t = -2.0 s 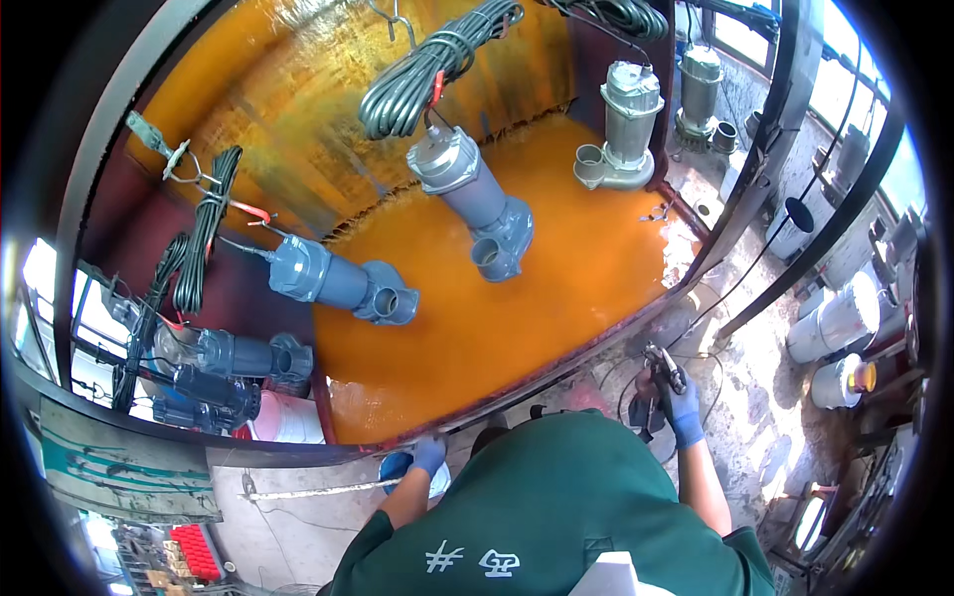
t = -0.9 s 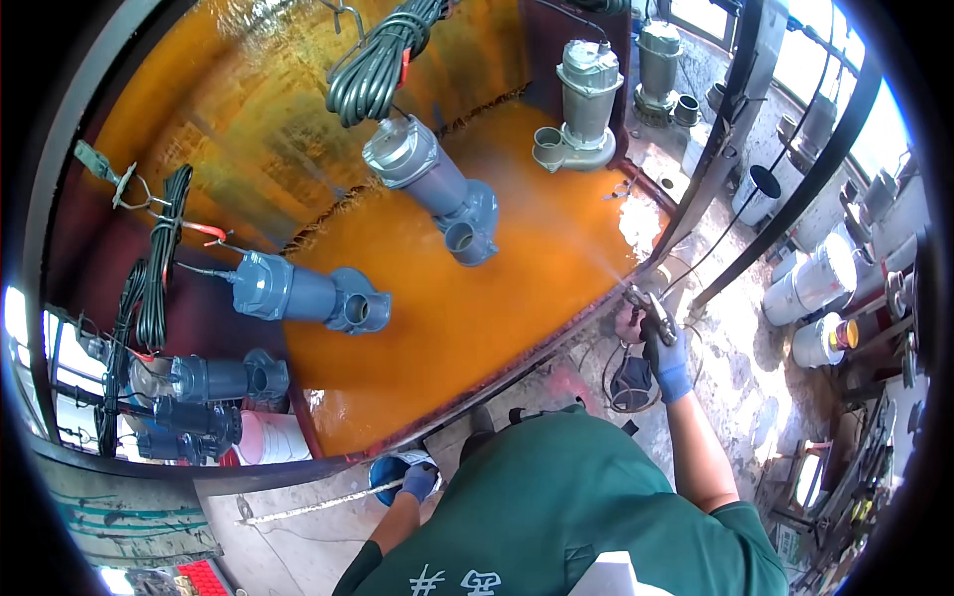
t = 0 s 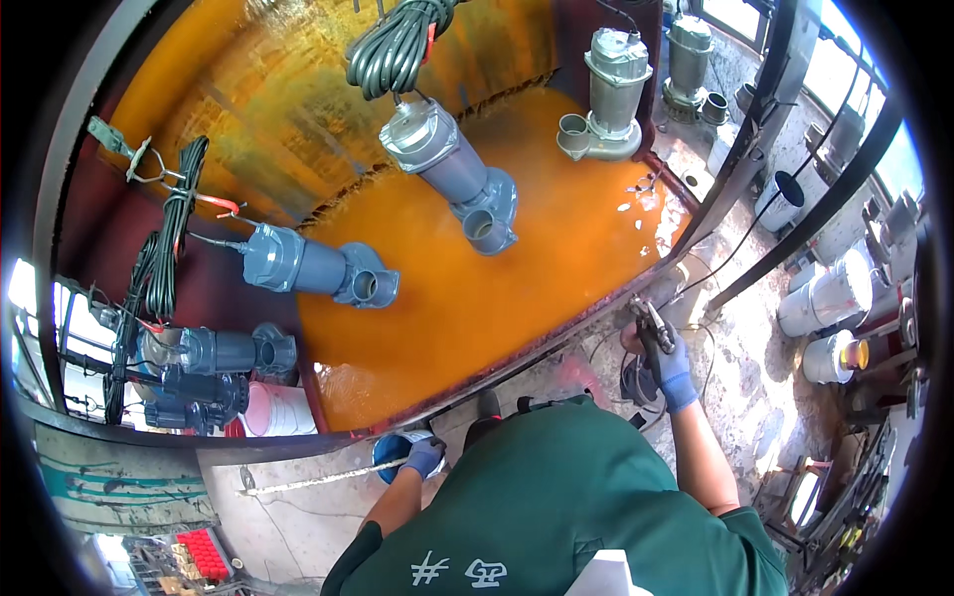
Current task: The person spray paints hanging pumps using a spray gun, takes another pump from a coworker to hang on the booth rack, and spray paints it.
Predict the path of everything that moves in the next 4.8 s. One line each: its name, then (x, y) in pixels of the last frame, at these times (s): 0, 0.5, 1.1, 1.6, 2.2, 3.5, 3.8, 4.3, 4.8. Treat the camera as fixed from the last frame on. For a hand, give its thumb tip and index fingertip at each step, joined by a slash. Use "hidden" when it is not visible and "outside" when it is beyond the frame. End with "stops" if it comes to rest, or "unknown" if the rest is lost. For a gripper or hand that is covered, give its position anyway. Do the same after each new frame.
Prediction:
metal spray gun with paint cup: (648, 325) (642, 302) (651, 308) (651, 289) (571, 315) (615, 280) (627, 271) (615, 262) (592, 253)
blue-grey pump with coiled cable: (452, 168) (452, 168) (452, 168) (452, 168) (452, 168) (477, 166) (485, 160) stops
left hand: (442, 445)/(446, 448) (443, 446)/(444, 448) (441, 450)/(443, 444) (444, 433)/(446, 434) (391, 293)/(394, 278) (354, 64)/(358, 38) (329, 76)/(337, 53) (313, 85)/(320, 66) (340, 83)/(340, 54)
right hand: (642, 336)/(644, 330) (635, 313)/(637, 304) (644, 314)/(647, 304) (643, 308)/(645, 301) (577, 334)/(577, 317) (610, 294)/(616, 292) (623, 283)/(629, 282) (615, 274)/(624, 270) (587, 266)/(598, 266)

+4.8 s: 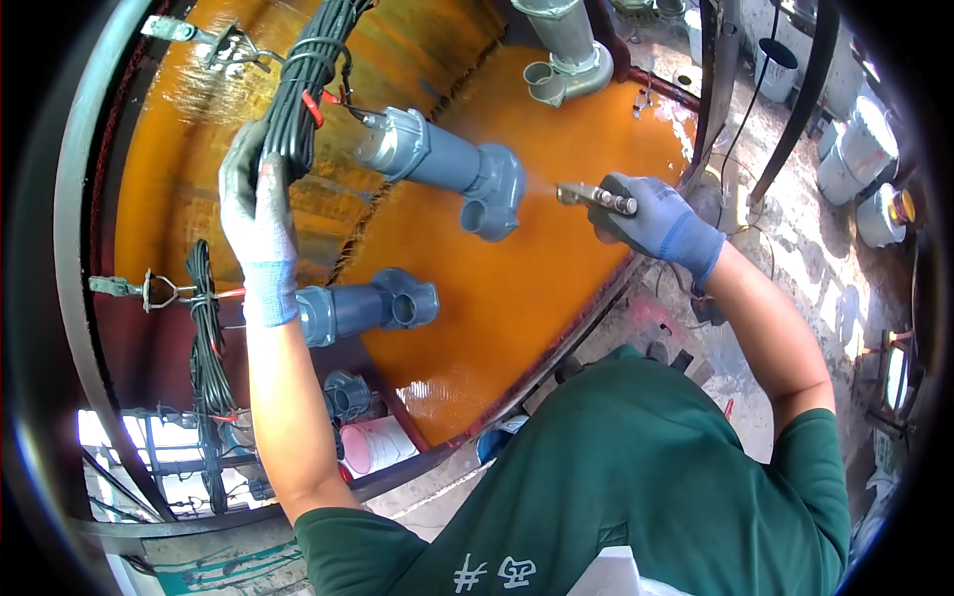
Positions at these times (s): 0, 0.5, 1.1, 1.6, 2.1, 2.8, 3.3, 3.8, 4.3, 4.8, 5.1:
metal spray gun with paint cup: (599, 201) (617, 101) (583, 52) (585, 37) (581, 1) (635, 61) outside (552, 27) (621, 104) (642, 163) (615, 157)
blue-grey pump with coiled cable: (444, 161) (412, 164) (427, 154) (421, 153) (410, 156) (441, 147) (439, 160) (414, 169) (414, 169) (442, 172) (436, 173)
left hand: (273, 157)/(263, 130) (266, 183)/(256, 153) (235, 200)/(231, 176) (241, 134)/(230, 108) (266, 135)/(267, 105) (227, 182)/(231, 169) (261, 215)/(259, 201) (491, 391)/(496, 389) (417, 291)/(411, 273) (363, 5)/outside outside
right hand: (599, 217)/(611, 212) (625, 123)/(618, 98) (595, 75)/(572, 48) (599, 61)/(583, 29) (592, 28)/outside (647, 86)/(630, 39) (622, 15)/outside (561, 59)/(545, 4) (627, 127)/(628, 109) (645, 198)/(655, 160) (636, 205)/(627, 113)

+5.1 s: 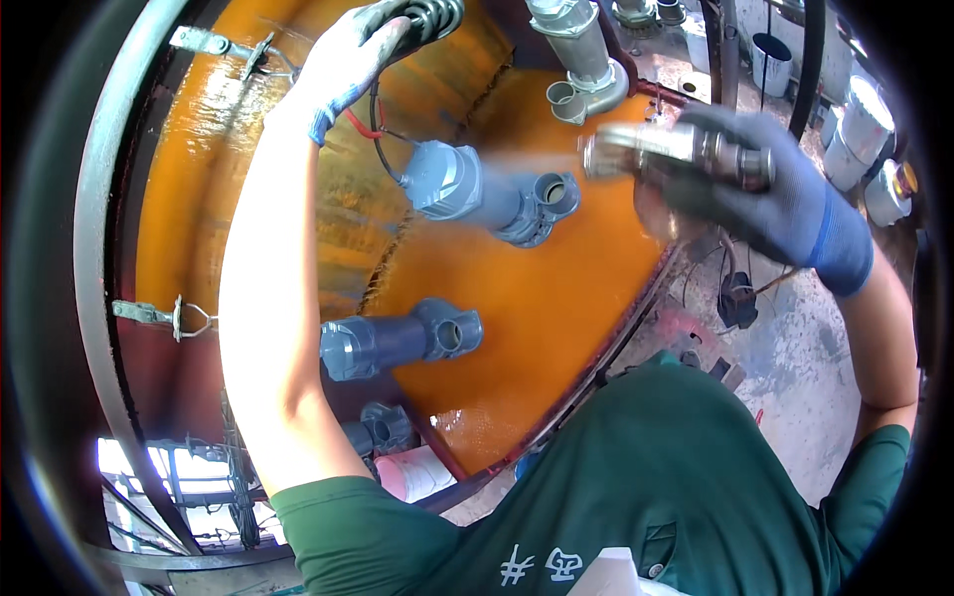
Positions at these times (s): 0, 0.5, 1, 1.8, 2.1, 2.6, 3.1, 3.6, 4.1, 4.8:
metal spray gun with paint cup: (668, 164) (613, 187) (596, 119) (720, 240) (690, 141) (622, 91) (610, 32) (579, 112) (604, 144) (455, 128)
blue-grey pump with coiled cable: (486, 194) (446, 214) (439, 216) (521, 172) (509, 167) (487, 169) (494, 167) (475, 180) (439, 218) (431, 219)
left hand: (432, 19)/(441, 7) (272, 84)/(282, 57) (444, 363)/(458, 354) (379, 28)/(381, 19) (340, 110)/(340, 88) (297, 180)/(296, 164) (280, 198)/(282, 185) (285, 193)/(286, 178) (286, 204)/(273, 165) (541, 388)/(547, 385)
right hand: (690, 207)/(675, 123) (628, 210)/(591, 152) (620, 164)/(589, 108) (727, 260)/(730, 252) (705, 165)/(696, 133) (642, 118)/(622, 87) (623, 61)/(601, 33) (606, 134)/(613, 113) (609, 174)/(599, 147) (491, 171)/(446, 107)

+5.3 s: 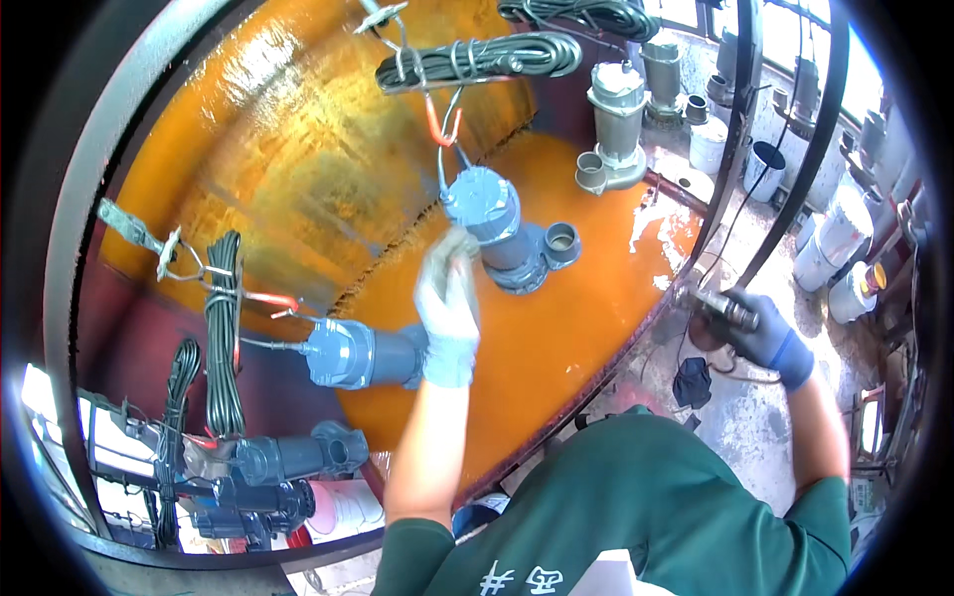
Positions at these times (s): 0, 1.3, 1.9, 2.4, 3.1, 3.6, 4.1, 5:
metal spray gun with paint cup: (715, 311) (776, 223) (732, 274) (702, 303) (681, 372) (677, 394) (631, 429) (658, 414)
left hand: (458, 259)/(456, 232) (351, 162)/(337, 147) (343, 183)/(329, 166) (527, 381)/(530, 375) (525, 488)/(522, 484) (513, 482)/(491, 462) (250, 442)/(209, 437) (224, 397)/(206, 395)
right hand: (716, 324)/(714, 307) (788, 250)/(785, 209) (734, 300)/(732, 263) (708, 319)/(703, 304) (683, 377)/(681, 366) (678, 403)/(677, 388) (637, 439)/(633, 421) (657, 427)/(658, 410)

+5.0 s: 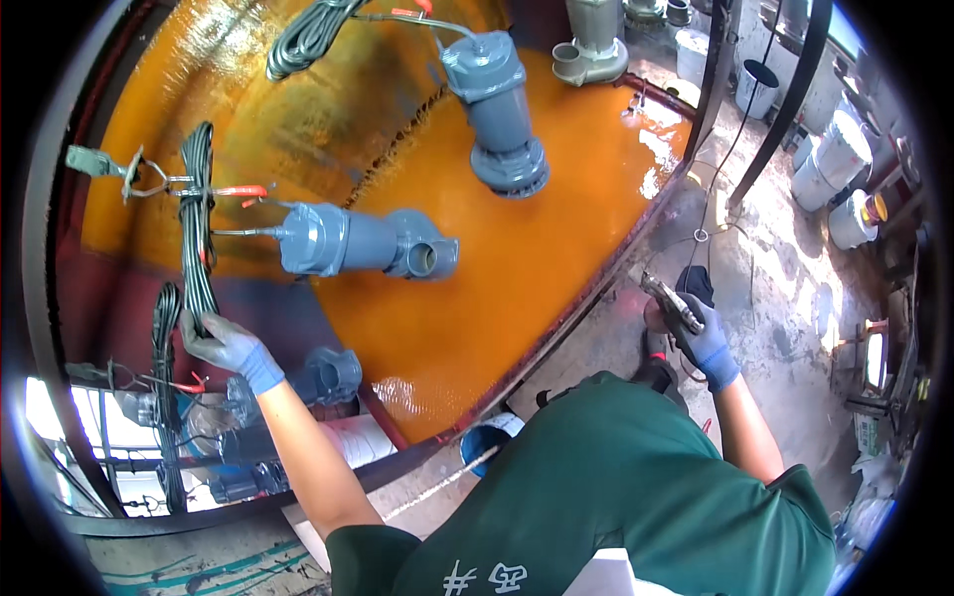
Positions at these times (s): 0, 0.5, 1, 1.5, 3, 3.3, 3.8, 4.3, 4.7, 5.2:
metal spray gun with paint cup: (668, 304) (711, 262) (719, 246) (703, 256) (711, 219) (723, 170) (718, 181) (713, 193) (710, 210) (685, 283)
blue-grey pump with coiled cable: (496, 113) (496, 113) (496, 113) (536, 103) (506, 108) (511, 104) (494, 110) (484, 113) (482, 121) (482, 121)
left hand: (202, 315)/(187, 318) (318, 149)/(285, 108) (302, 97)/(281, 87) outside outside outside outside (401, 8)/outside (434, 83)/(385, 41) (526, 425)/(524, 423)
right hand: (668, 319)/(668, 300) (712, 275)/(710, 263) (723, 262)/(721, 254) (705, 267)/(704, 264) (718, 233)/(713, 219) (730, 185)/(721, 171) (728, 196)/(720, 178) (720, 199)/(721, 196) (713, 225)/(712, 214) (692, 294)/(689, 281)

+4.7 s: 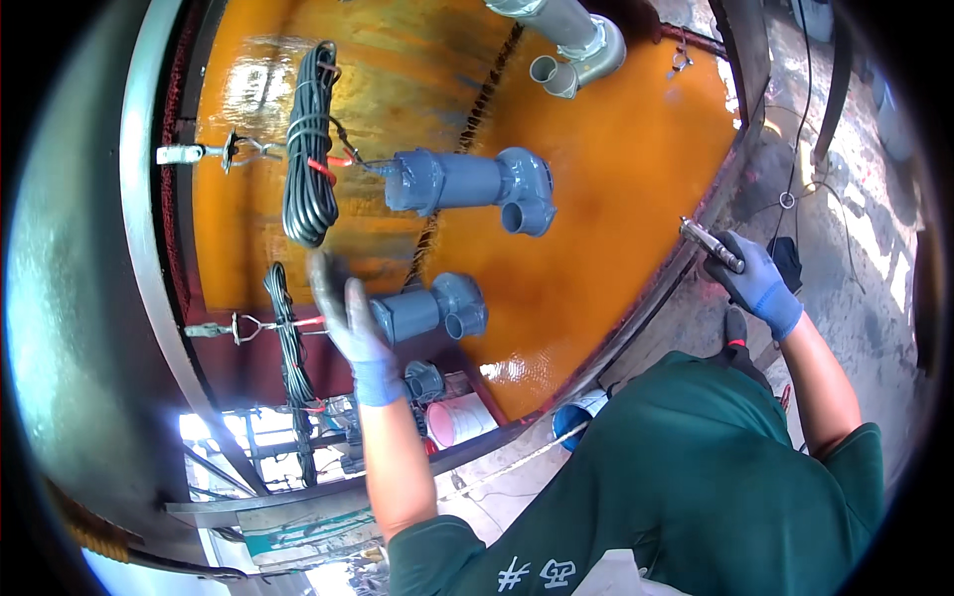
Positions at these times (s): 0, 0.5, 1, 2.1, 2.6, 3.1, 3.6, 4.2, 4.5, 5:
metal spray gun with paint cup: (711, 247) (668, 340) (620, 364) (623, 373) (617, 382) (633, 387) (638, 383) (643, 382) (650, 380) (651, 377)
left hand: (353, 282)/(316, 256) (571, 424)/(573, 421) (579, 451)/(581, 452) (522, 428)/(528, 426) (441, 374)/(425, 354) (418, 345)/(412, 317) (419, 329)/(424, 300) (431, 341)/(436, 312) (430, 345)/(432, 319) (424, 344)/(425, 316)
right hand: (710, 269)/(716, 250) (673, 352)/(673, 338) (622, 381)/(629, 370) (620, 388)/(625, 371) (619, 400)/(618, 379) (635, 402)/(635, 383) (638, 399)/(640, 379) (642, 399)/(644, 378) (649, 397)/(651, 377) (650, 395)/(654, 375)

